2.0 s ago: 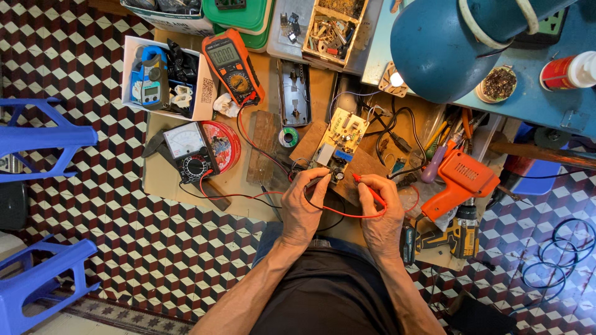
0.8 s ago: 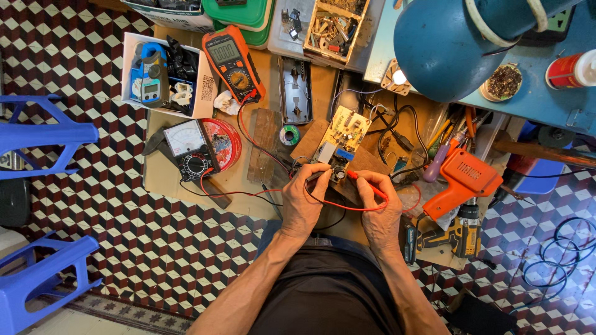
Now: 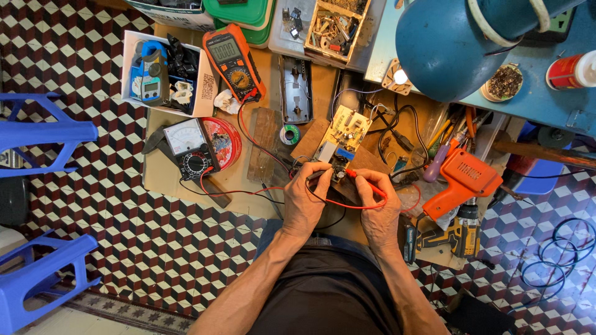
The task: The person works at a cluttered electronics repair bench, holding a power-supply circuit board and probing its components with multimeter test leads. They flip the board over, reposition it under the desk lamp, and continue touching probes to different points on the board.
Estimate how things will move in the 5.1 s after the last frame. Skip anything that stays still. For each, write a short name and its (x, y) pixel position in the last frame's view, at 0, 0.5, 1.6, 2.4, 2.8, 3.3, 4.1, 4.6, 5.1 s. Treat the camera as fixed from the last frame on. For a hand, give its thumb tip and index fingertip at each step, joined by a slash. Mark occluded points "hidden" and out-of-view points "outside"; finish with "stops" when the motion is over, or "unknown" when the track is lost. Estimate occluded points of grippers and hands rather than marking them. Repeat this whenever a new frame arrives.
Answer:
red test probe: (366, 182) (363, 177) (360, 176) (364, 181) (361, 177) (362, 178) (322, 236) (302, 222) (279, 199)
black test probe: (316, 175) (316, 172) (312, 169) (314, 174) (312, 170) (311, 171) (207, 197) hidden hidden
left hand: (329, 172)/(325, 167) (327, 168)/(322, 163) (323, 166)/(319, 160) (327, 171)/(323, 165) (323, 167)/(319, 161) (321, 170)/(316, 162) (201, 186)/(210, 185) (182, 152)/(175, 128) (188, 161)/(187, 145)
right hand: (361, 179)/(357, 175) (357, 173)/(355, 169) (355, 172)/(353, 167) (359, 178)/(357, 172) (356, 173)/(354, 168) (356, 173)/(355, 168) (304, 227)/(303, 224) (289, 215)/(291, 209) (267, 190)/(272, 192)

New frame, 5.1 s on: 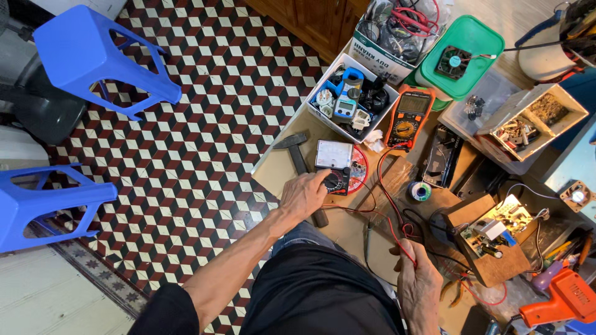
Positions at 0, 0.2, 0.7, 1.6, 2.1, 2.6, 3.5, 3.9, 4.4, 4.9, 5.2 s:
red test probe: (410, 258) (409, 252) (418, 286) (485, 287) (470, 269) (472, 269) (469, 268) (468, 265) (467, 259) (465, 252) (465, 251)
black test probe: hidden hidden hidden (424, 231) (425, 249) (432, 252) (422, 253) (425, 259) (431, 254) (438, 246) (438, 245)
left hand: (323, 183)/(327, 169) (322, 186)/(323, 176) (353, 211)/(363, 196) (423, 235)/(430, 232) (434, 255)/(438, 246) (440, 257)/(445, 248) (438, 256)/(444, 245) (438, 260)/(448, 248) (438, 253)/(447, 242) (440, 249)/(447, 237) (439, 248)/(448, 237)
right hand: (403, 245)/(399, 247) (405, 242)/(399, 243) (415, 272)/(415, 264) (480, 279)/(487, 270) (466, 270)/(473, 262) (469, 270)/(472, 263) (463, 266)/(469, 259) (461, 265)/(468, 257) (462, 257)/(468, 249) (462, 251)/(464, 248) (461, 251)/(463, 248)

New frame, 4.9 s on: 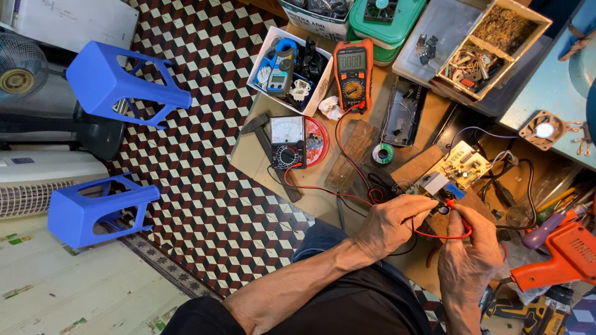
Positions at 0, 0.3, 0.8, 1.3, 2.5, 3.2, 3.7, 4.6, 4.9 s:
red test probe: (459, 215) (459, 213) (462, 213) (462, 213) (394, 223) (398, 237) (395, 216) (412, 223) (417, 221)
black test probe: (424, 211) (424, 210) (425, 210) (425, 209) (374, 259) (406, 259) (445, 262) (466, 266) (467, 257)
left hand: (427, 214)/(434, 200) (426, 213)/(434, 200) (428, 214)/(436, 200) (427, 214)/(435, 200) (379, 242)/(399, 246) (393, 231)/(409, 231) (402, 221)/(406, 207) (420, 227)/(425, 214) (423, 225)/(428, 212)
right hand: (455, 214)/(458, 210) (454, 214)/(457, 210) (456, 211)/(461, 205) (456, 211)/(461, 206) (389, 267)/(391, 235) (399, 273)/(400, 251) (440, 266)/(450, 252) (459, 270)/(469, 263) (457, 256)/(466, 247)

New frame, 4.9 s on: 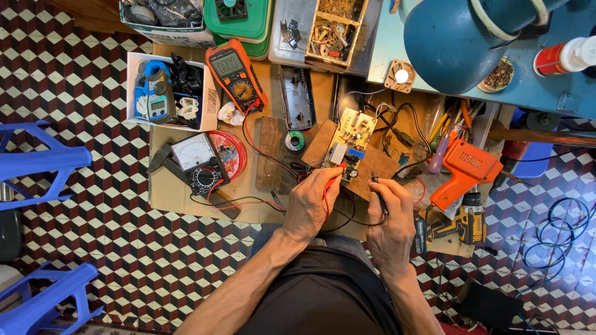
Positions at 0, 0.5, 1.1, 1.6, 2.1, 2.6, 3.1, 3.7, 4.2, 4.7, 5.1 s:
power-supply circuit board: (349, 144) (349, 144) (349, 144) (349, 144) (349, 144) (349, 144) (349, 144) (349, 144) (352, 139) (347, 142) (351, 157)
red test probe: (332, 180) (331, 179) (335, 177) (337, 175) (339, 172) (334, 164) (337, 165) (263, 193) stops
black test probe: (379, 193) (370, 184) (370, 183) (369, 181) (368, 176) (366, 166) (368, 169) (276, 203) (279, 203) (279, 203) hidden
left hand: (339, 181)/(337, 169) (337, 179)/(337, 167) (337, 180)/(337, 169) (337, 180)/(335, 169) (339, 176)/(336, 166) (338, 172)/(336, 159) (338, 172)/(336, 162) (258, 195)/(256, 170) (361, 167)/(340, 122) (348, 165)/(329, 120) (325, 157)/(329, 149)
right hand: (373, 195)/(375, 185) (363, 184)/(367, 174) (363, 181)/(366, 172) (362, 177)/(365, 168) (362, 172)/(365, 163) (359, 164)/(363, 157) (361, 166)/(364, 159) (295, 220)/(283, 200) (362, 244)/(363, 226) (364, 227)/(365, 209) (373, 176)/(384, 159)

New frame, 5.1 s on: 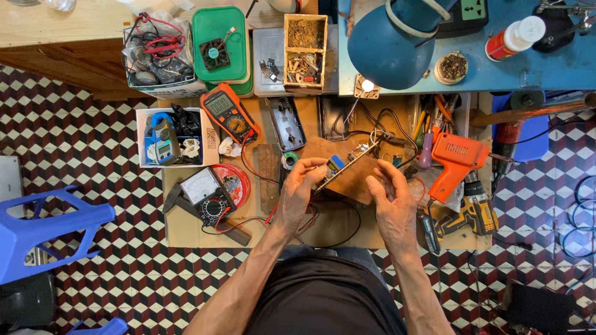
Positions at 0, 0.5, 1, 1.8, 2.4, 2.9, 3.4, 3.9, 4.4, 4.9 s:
left hand: (322, 169)/(325, 162) (313, 160)/(331, 164) (316, 159)/(341, 165) (318, 159)/(348, 165) (319, 160)/(341, 166) (316, 161)/(343, 168) (316, 161)/(346, 168) (320, 162)/(341, 170) (323, 166)/(338, 170) (313, 165)/(340, 171)
right hand: (371, 181)/(380, 163) (363, 161)/(383, 138) (367, 157)/(388, 135) (368, 156)/(387, 135) (365, 157)/(382, 138) (364, 159)/(382, 138) (365, 158)/(382, 138) (367, 162)/(383, 141) (358, 183)/(368, 163) (363, 178)/(374, 157)

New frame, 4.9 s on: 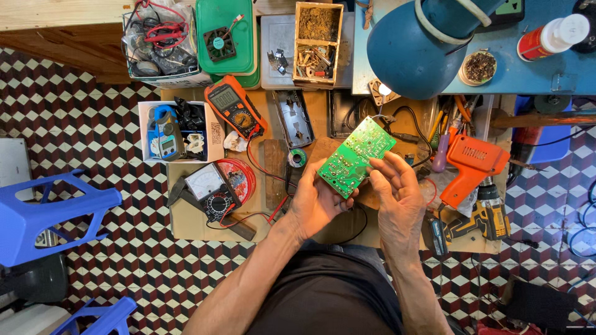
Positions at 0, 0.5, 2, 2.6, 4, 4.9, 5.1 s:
left hand: (322, 160)/(350, 166) (319, 160)/(342, 164) (353, 190)/(341, 159) (353, 196)/(342, 158) (340, 193)/(336, 158) (344, 201)/(340, 172) (344, 184)/(344, 162)
right hand: (375, 175)/(386, 153) (359, 180)/(366, 154) (368, 182)/(379, 159) (374, 191)/(377, 171) (374, 186)/(371, 171) (373, 173)/(373, 163) (375, 156)/(374, 152)

